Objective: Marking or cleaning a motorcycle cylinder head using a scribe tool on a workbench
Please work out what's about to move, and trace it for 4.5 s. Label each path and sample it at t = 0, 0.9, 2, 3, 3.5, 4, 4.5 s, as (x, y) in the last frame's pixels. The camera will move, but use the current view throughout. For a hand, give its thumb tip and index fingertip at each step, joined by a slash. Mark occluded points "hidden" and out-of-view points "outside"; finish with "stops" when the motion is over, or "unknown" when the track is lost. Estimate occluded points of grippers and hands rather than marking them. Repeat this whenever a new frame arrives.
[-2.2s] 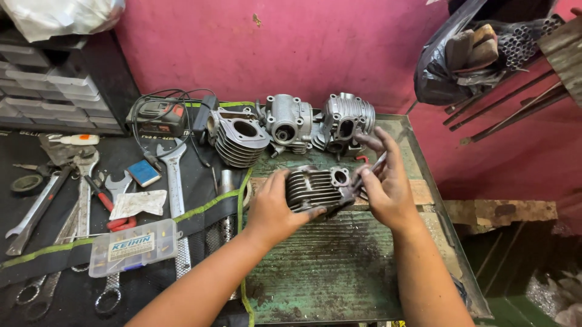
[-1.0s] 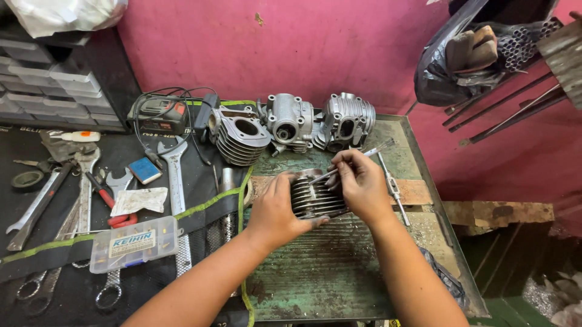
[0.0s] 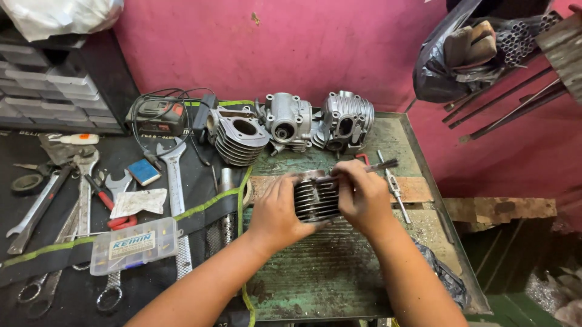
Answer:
long thin metal scribe tool: (358, 171) (359, 172) (360, 184) (354, 185) (368, 170) (395, 161) (410, 162)
left hand: (323, 220)/(298, 183) (324, 222)/(299, 181) (321, 223)/(300, 182) (322, 223)/(301, 180) (320, 219)/(296, 176) (323, 227)/(297, 176) (324, 235)/(299, 188)
right hand: (341, 172)/(332, 172) (340, 173)/(333, 170) (339, 184)/(331, 184) (331, 183)/(323, 183) (357, 177)/(359, 163) (389, 157)/(361, 157) (408, 158)/(375, 154)

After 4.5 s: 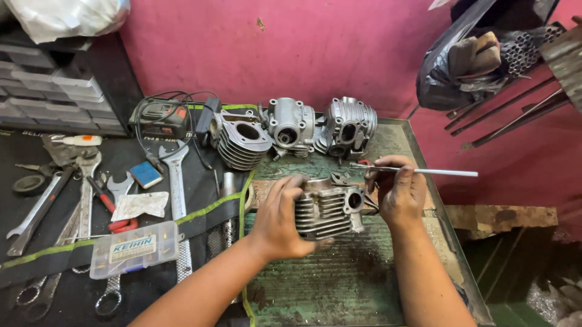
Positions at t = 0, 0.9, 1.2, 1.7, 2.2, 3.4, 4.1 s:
finned metal engine cylinder block: (326, 209) (315, 204) (314, 204) (313, 202) (314, 202) (314, 208) (315, 211)
long thin metal scribe tool: (414, 171) (366, 213) (353, 210) (352, 206) (355, 202) (349, 206) (351, 213)
left hand: (326, 242)/(302, 195) (312, 227)/(300, 192) (322, 231)/(300, 187) (320, 230)/(300, 186) (320, 230)/(300, 186) (313, 237)/(307, 192) (311, 241)/(310, 197)
right hand: (413, 168)/(379, 162) (332, 204)/(328, 205) (324, 200)/(323, 198) (322, 202)/(320, 203) (325, 200)/(322, 200) (321, 214)/(319, 215) (321, 219)/(318, 221)

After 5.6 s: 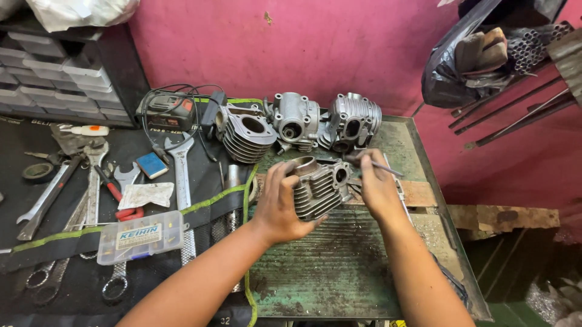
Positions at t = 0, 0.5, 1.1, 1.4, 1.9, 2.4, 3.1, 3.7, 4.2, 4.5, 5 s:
finned metal engine cylinder block: (319, 188) (327, 186) (333, 184) (329, 183) (325, 186) (311, 172) stops
long thin metal scribe tool: (375, 165) (370, 168) (380, 183) (374, 187) (375, 188) (401, 191) (366, 193) (352, 210) (354, 201) (351, 201) (355, 197)
left hand: (324, 218)/(301, 182) (328, 220)/(314, 184) (328, 229)/(320, 187) (332, 228)/(321, 184) (320, 199)/(304, 155) (317, 196)/(289, 149) (311, 186)/(277, 145) stops
right hand: (362, 155)/(350, 157) (352, 161)/(351, 169) (359, 164)/(366, 176) (353, 164)/(357, 176) (363, 160)/(352, 154) (379, 175)/(353, 165) (340, 178)/(335, 183) (329, 188)/(325, 183) (325, 185)/(321, 184) (327, 196)/(326, 196) (323, 184)/(321, 183)

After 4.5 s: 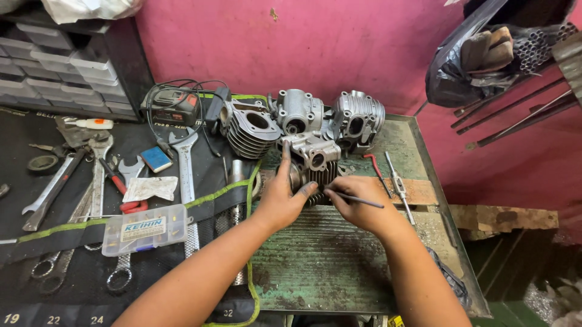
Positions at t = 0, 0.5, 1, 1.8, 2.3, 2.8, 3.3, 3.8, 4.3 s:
left hand: (314, 186)/(285, 143) (314, 181)/(284, 140) (313, 183)/(282, 141) (308, 173)/(275, 137) (305, 172)/(274, 139) (297, 173)/(276, 141) (296, 172)/(278, 140) (299, 177)/(283, 143) (298, 177)/(283, 143)
right hand: (329, 193)/(329, 192) (326, 181)/(324, 180) (328, 186)/(326, 188) (320, 186)/(318, 189) (319, 186)/(315, 187) (326, 181)/(320, 182) (309, 191)/(306, 193) (328, 183)/(324, 188) (317, 191)/(314, 192)

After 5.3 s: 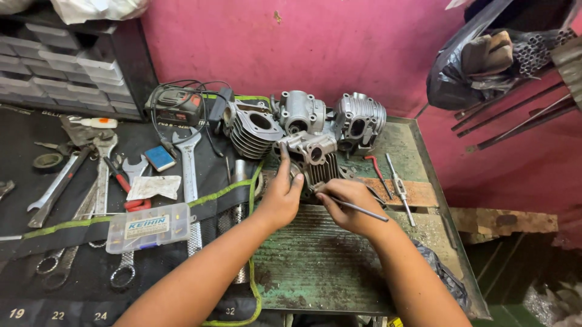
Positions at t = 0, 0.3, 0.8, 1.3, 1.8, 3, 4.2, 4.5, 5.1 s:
finned metal engine cylinder block: (314, 164) (318, 168) (324, 174) (326, 182) (327, 187) (317, 182) stops
long thin metal scribe tool: (350, 205) (389, 196) (377, 199) (380, 192) (388, 177) (372, 189) stops
left hand: (301, 178)/(286, 145) (306, 186)/(292, 147) (322, 200)/(301, 150) (326, 219)/(312, 154) (326, 223)/(318, 161) (324, 224)/(317, 169) (318, 221)/(318, 169) stops
right hand: (317, 194)/(317, 198) (353, 174)/(346, 175) (343, 171)/(343, 165) (360, 167)/(351, 166) (361, 160)/(365, 159) (338, 195)/(335, 195) (330, 196)/(328, 200) (338, 195)/(337, 199) (337, 196)/(337, 200)

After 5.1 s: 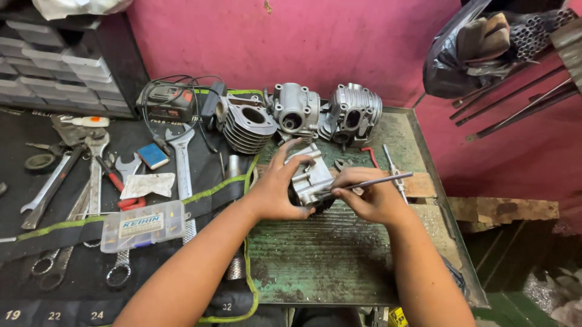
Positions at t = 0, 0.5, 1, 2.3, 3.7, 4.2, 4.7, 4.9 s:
left hand: (312, 215)/(313, 162) (312, 215)/(313, 163) (313, 214)/(313, 162) (312, 213)/(313, 162) (312, 213)/(313, 162) (325, 211)/(308, 159) stops
right hand: (333, 189)/(333, 193) (337, 189)/(338, 194) (330, 190)/(330, 193) (329, 192)/(325, 192) (332, 190)/(330, 194) (344, 178)/(344, 182) stops

